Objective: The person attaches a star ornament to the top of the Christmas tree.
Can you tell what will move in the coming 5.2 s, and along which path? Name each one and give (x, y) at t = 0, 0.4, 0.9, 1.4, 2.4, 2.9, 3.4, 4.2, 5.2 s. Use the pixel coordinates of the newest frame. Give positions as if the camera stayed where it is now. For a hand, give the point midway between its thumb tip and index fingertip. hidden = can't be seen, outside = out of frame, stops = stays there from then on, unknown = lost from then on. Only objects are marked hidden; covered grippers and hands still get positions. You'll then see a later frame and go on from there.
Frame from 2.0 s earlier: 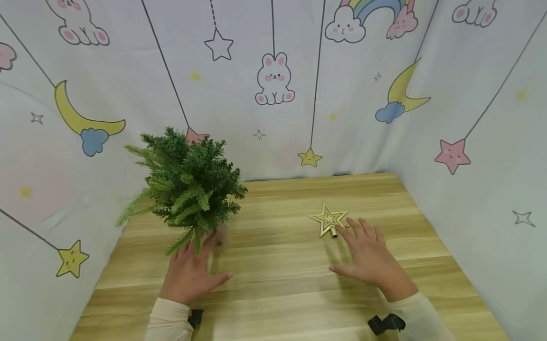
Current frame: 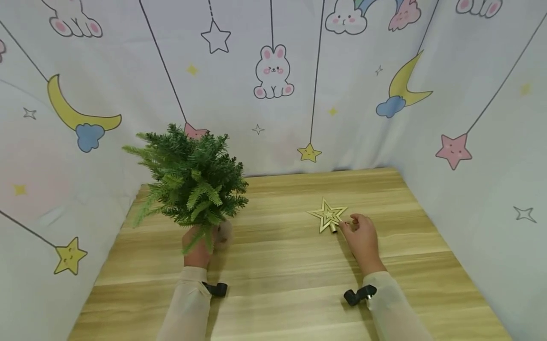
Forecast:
small green Christmas tree: (195, 185) (206, 186) (211, 188) (212, 188) (212, 189) (212, 189) (213, 189) (221, 187) (227, 188)
gold star tree topper: (327, 215) (327, 215) (326, 214) (325, 215) (320, 226) (333, 214) (356, 194) (348, 130) (264, 74)
left hand: (208, 231) (217, 230) (221, 228) (218, 226) (151, 191) (157, 160) (179, 142) (194, 139) (205, 136)
right hand: (339, 218) (335, 220) (330, 224) (329, 223) (323, 235) (324, 228) (339, 207) (327, 151) (248, 107)

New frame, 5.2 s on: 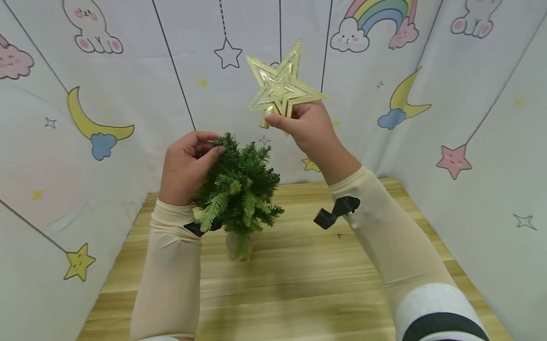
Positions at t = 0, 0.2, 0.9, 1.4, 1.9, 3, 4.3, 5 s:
gold star tree topper: (279, 87) (246, 83) (215, 98) (214, 104) (218, 109) (227, 111) (215, 118) (214, 118)
left hand: (221, 144) (218, 146) (217, 145) (218, 145) (220, 147) (223, 154) (234, 162) (230, 164)
right hand: (262, 117) (235, 117) (215, 131) (213, 135) (217, 133) (229, 139) (222, 142) (220, 144)

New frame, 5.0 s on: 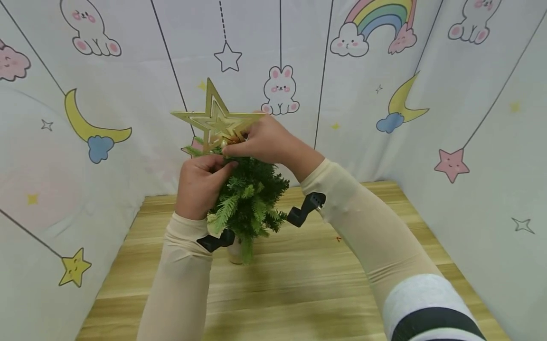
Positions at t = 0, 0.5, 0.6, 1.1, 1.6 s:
small green Christmas tree: (245, 197) (243, 198) (242, 198) (239, 197) (231, 197)
gold star tree topper: (215, 121) (209, 126) (205, 128) (197, 125) (177, 135)
left hand: (231, 168) (230, 167) (228, 166) (221, 161) (202, 164)
right hand: (221, 147) (221, 150) (216, 148) (221, 139) (254, 136)

